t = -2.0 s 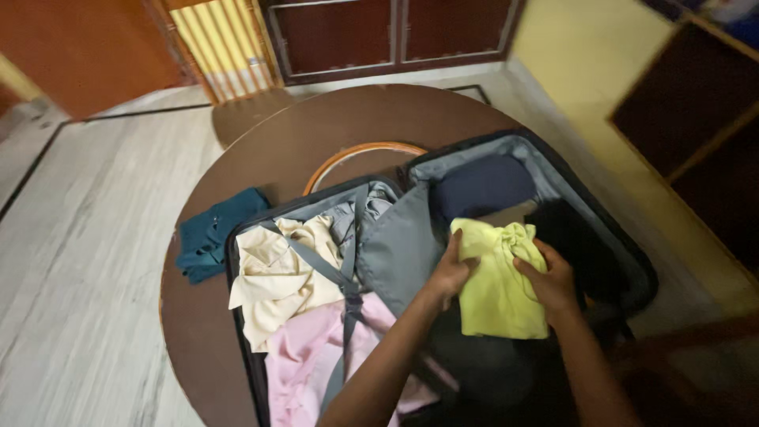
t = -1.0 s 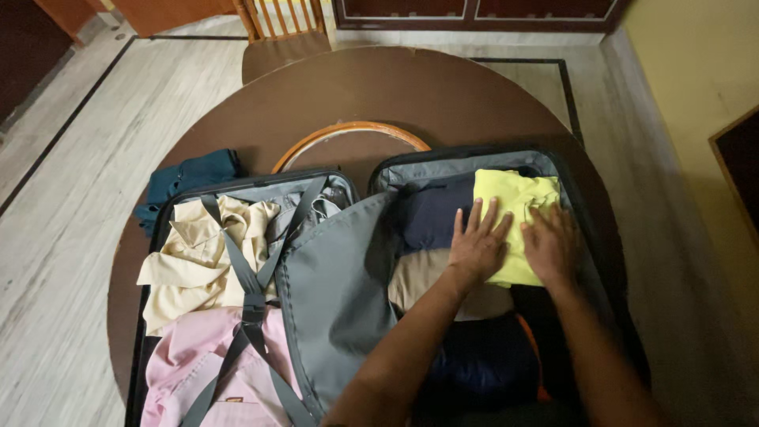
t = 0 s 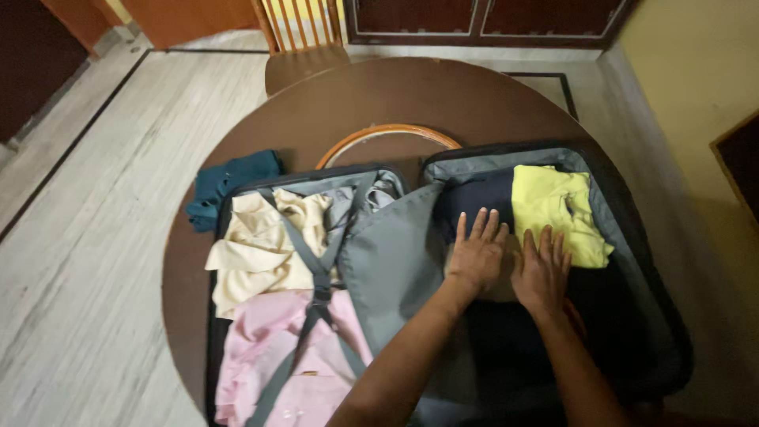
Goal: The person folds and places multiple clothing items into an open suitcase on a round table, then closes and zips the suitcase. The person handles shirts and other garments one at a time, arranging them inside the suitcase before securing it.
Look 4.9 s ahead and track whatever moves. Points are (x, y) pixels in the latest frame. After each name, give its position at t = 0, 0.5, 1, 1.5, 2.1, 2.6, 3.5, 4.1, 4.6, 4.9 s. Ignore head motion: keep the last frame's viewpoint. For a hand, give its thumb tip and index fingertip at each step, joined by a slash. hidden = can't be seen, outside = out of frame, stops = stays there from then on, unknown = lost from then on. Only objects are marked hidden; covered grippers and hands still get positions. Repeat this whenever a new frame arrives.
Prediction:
folded teal shirt: (228, 185) (228, 185) (228, 185) (228, 185) (228, 185) (228, 185) (235, 189) (264, 191) (265, 176) (254, 134)
left hand: (499, 249)/(504, 223) (431, 287)/(430, 253) (361, 283)/(358, 251) (268, 269)/(267, 239) (184, 246)/(196, 223) (199, 214)/(213, 198) (207, 190)/(223, 180) (255, 167)/(267, 154) (268, 152)/(281, 143) (248, 111)/(269, 106)
right hand: (514, 255)/(529, 231) (439, 283)/(453, 255) (367, 276)/(370, 250) (284, 261)/(284, 233) (208, 243)/(216, 221) (212, 213)/(220, 194) (242, 204)/(264, 206) (263, 188)/(286, 201) (263, 172)/(291, 182) (253, 136)/(274, 137)

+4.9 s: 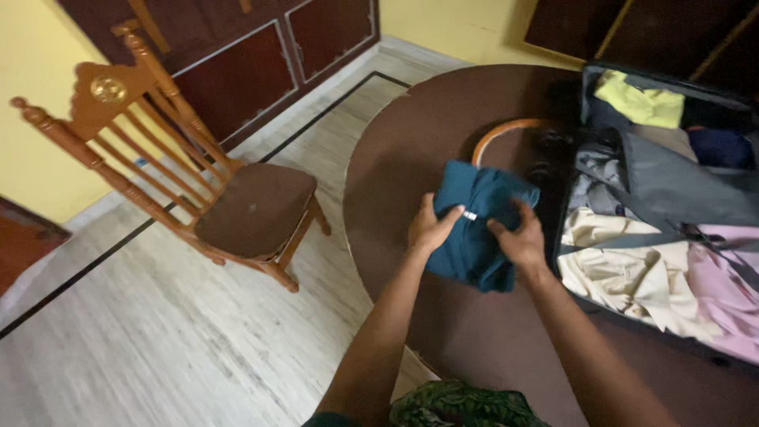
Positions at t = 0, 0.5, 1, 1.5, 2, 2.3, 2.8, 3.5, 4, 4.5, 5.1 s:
folded teal shirt: (478, 225) (585, 248) outside outside outside outside outside (694, 137) (649, 122) (626, 125) (632, 129)
left hand: (461, 209)/(438, 197) (569, 224)/(532, 198) outside/(734, 242) outside outside outside outside (717, 129)/(668, 132) (685, 115)/(665, 102) (665, 116)/(639, 110) (669, 122)/(643, 115)
right hand: (492, 225)/(513, 202) (609, 248)/(642, 225) outside outside outside outside outside (728, 109)/(721, 91) (668, 95)/(657, 79) (656, 116)/(639, 102) (667, 119)/(650, 106)

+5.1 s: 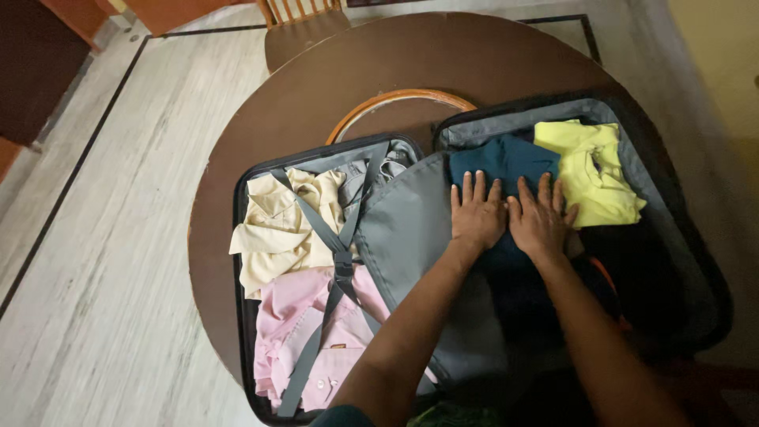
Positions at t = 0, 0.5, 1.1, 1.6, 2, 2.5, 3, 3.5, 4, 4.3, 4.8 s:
folded teal shirt: (505, 196) (478, 194) stops
gray suitcase divider flap: (413, 249) (413, 249) (413, 249) (413, 249) (413, 249) (413, 249) (413, 249) (413, 249) (369, 248) (378, 243) (461, 273)
left hand: (505, 205)/(496, 179) (486, 227)/(476, 195) (438, 215)/(430, 185) (386, 223)/(379, 193) (355, 225)/(346, 197) (322, 278)/(317, 245) (328, 346)/(330, 313) (291, 405)/(309, 377) (322, 343)/(318, 302) (346, 340)/(340, 298) (414, 335)/(406, 296)
right hand: (511, 202)/(523, 181) (491, 235)/(508, 212) (444, 239)/(464, 212) (385, 260)/(401, 229) (342, 278)/(359, 237) (343, 303)/(360, 262) (344, 353)/(358, 289) (372, 365)/(383, 311) (387, 338)/(397, 305) (410, 326)/(421, 295) (517, 292)/(516, 297)

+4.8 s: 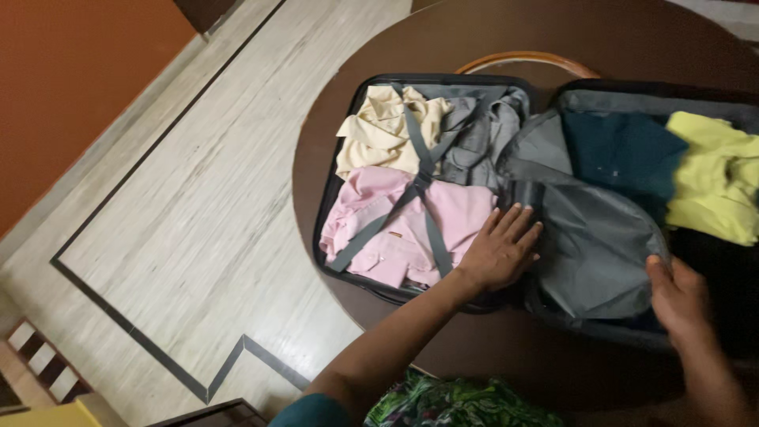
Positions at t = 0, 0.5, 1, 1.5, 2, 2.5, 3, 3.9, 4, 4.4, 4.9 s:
gray suitcase divider flap: (581, 237) (609, 234) (668, 187) (727, 215) (696, 206) (676, 210) (680, 208) (629, 208) (626, 212) (632, 231) (667, 223)
left hand: (537, 257)/(538, 222) (586, 237)/(588, 208) (629, 169)/(635, 114) (702, 220)/(717, 180) (688, 213)/(688, 176) (649, 174)/(647, 139) (657, 188)/(654, 152) (598, 274)/(621, 243) (602, 279)/(620, 247) (613, 297)/(628, 279) (619, 294)/(646, 284)
right hand: (650, 259)/(644, 269) (649, 249)/(666, 232) (709, 153)/(704, 166) outside (722, 220)/(758, 180) (726, 152)/(721, 159) outside (535, 317)/(552, 305) (526, 329)/(534, 311) (522, 331)/(525, 324) (611, 338)/(624, 339)

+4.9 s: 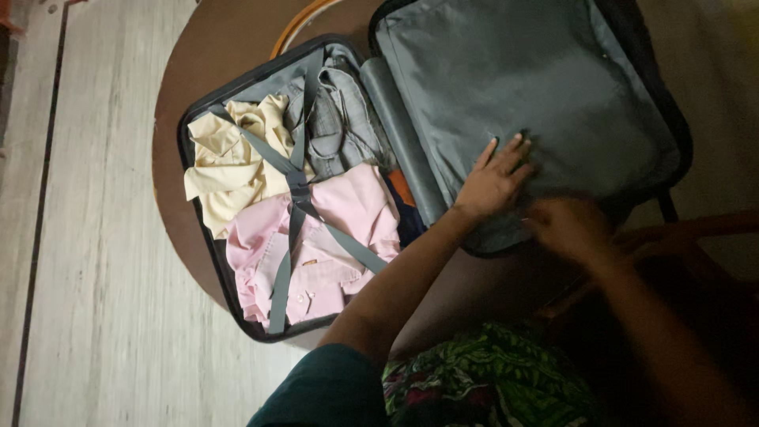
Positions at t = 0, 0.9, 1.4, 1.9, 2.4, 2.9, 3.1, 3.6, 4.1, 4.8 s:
gray suitcase divider flap: (522, 104) (534, 113) (524, 108) (507, 107) (513, 103) (510, 89) (507, 95) (510, 87) (504, 80) (520, 67)
left hand: (516, 183)/(533, 163) (662, 177)/(682, 134) (664, 167)/(674, 126) (579, 16)/outside outside outside outside outside outside outside
right hand: (526, 225)/(536, 219) (707, 136)/(714, 130) (682, 76)/(691, 77) (589, 2)/outside outside outside outside outside outside outside

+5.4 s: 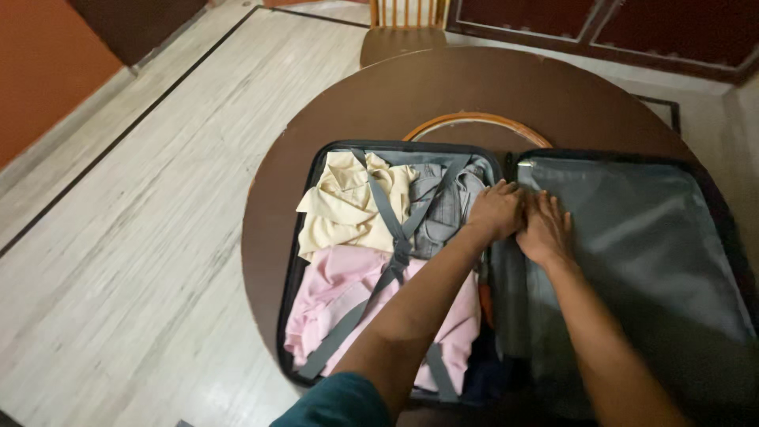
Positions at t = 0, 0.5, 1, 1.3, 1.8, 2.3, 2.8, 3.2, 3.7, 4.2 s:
left hand: (521, 210)/(520, 189) (437, 293)/(447, 267) (432, 312)/(445, 286) (408, 300)/(426, 283) (353, 328)/(378, 308) (313, 348)/(341, 333) (265, 347)/(293, 330) (230, 331)/(259, 313) (211, 287)/(240, 272) (183, 282)/(203, 279)
right hand: (519, 224)/(530, 192) (446, 291)/(465, 264) (451, 306)/(475, 287) (434, 300)/(457, 290) (390, 317)/(420, 313) (358, 345)/(390, 345) (334, 351)/(364, 349) (317, 342)/(348, 347) (274, 293)/(298, 301) (239, 303)/(263, 323)

